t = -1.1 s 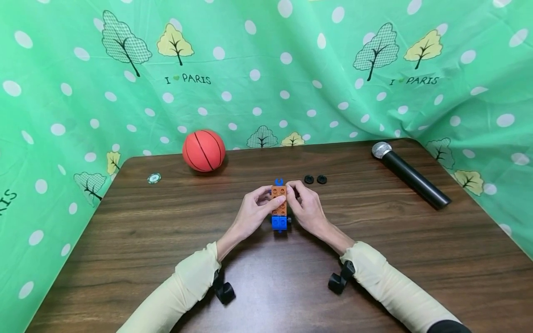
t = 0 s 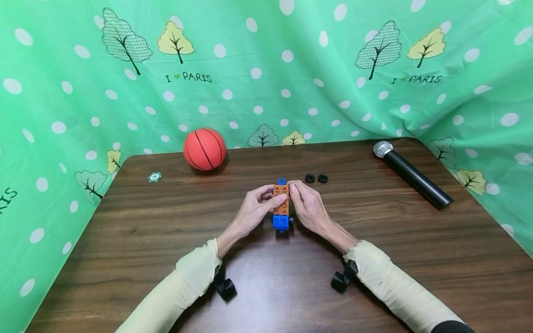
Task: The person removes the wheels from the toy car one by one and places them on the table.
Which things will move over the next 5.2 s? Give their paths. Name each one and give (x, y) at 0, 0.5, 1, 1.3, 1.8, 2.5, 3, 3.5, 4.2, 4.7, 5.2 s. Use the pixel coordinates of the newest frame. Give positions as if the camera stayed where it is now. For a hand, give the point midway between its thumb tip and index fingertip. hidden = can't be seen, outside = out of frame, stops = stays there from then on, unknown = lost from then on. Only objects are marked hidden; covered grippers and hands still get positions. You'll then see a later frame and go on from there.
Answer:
blue and orange toy car: (281, 205) (280, 204) (281, 205) (280, 205) (279, 206) (275, 203) stops
black toy wheel: hidden hidden hidden hidden (290, 192) (294, 188) (296, 191) (304, 190) (325, 184) (334, 180) (338, 176)
black toy wheel: (291, 221) (290, 219) (291, 220) (290, 221) (289, 221) (286, 216) stops
left hand: (292, 193) (291, 191) (291, 193) (291, 193) (290, 193) (285, 190) (283, 191) stops
right hand: (297, 187) (297, 187) (296, 188) (296, 189) (297, 188) (299, 185) (302, 191) (311, 190) (332, 184) (340, 179) (345, 175)

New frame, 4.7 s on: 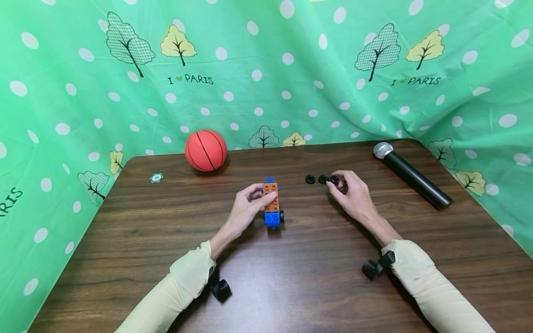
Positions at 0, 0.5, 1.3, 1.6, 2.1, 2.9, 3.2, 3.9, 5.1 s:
blue and orange toy car: (272, 203) (273, 204) (271, 204) (272, 205) (273, 206) (274, 204) (275, 202) (275, 200) (277, 193)
black toy wheel: (281, 216) (283, 216) (281, 217) (282, 217) (283, 219) (285, 217) (287, 215) (287, 213) (292, 206)
right hand: (341, 180) (345, 176) (344, 176) (344, 177) (343, 177) (335, 177) (311, 194) (293, 210) (298, 200)

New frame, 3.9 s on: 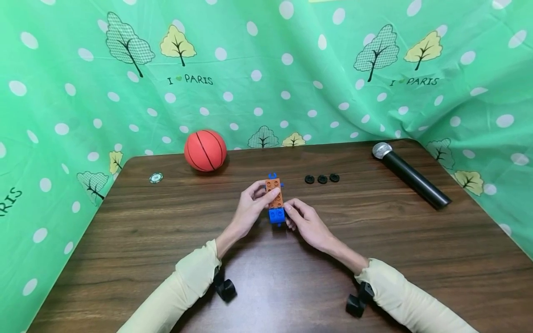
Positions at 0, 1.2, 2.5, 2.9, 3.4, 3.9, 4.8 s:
right hand: (292, 210) (297, 200) (295, 207) stops

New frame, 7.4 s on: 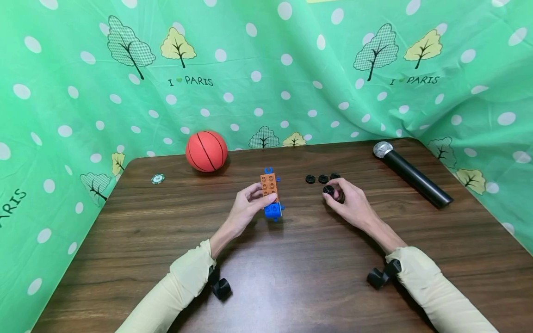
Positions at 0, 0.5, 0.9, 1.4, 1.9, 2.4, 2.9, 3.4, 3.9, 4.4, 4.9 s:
black toy wheel: (328, 191) (338, 183) (346, 179) stops
right hand: (335, 190) (346, 183) (353, 179) stops

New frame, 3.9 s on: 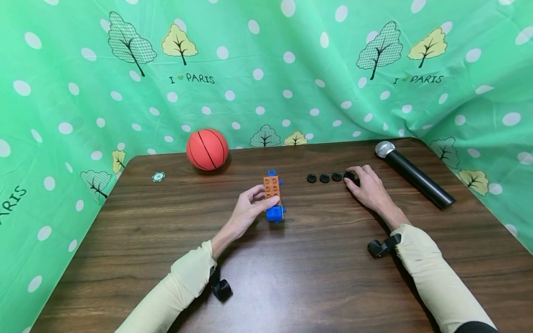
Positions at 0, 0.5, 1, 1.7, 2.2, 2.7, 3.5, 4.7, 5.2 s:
blue and orange toy car: (273, 197) (273, 197) (272, 199) (280, 211) (281, 216) (280, 214) (281, 209) (272, 198) (270, 194)
left hand: (284, 195) (284, 194) (284, 197) (293, 211) (291, 216) (283, 215) (270, 213) (262, 200) (261, 195)

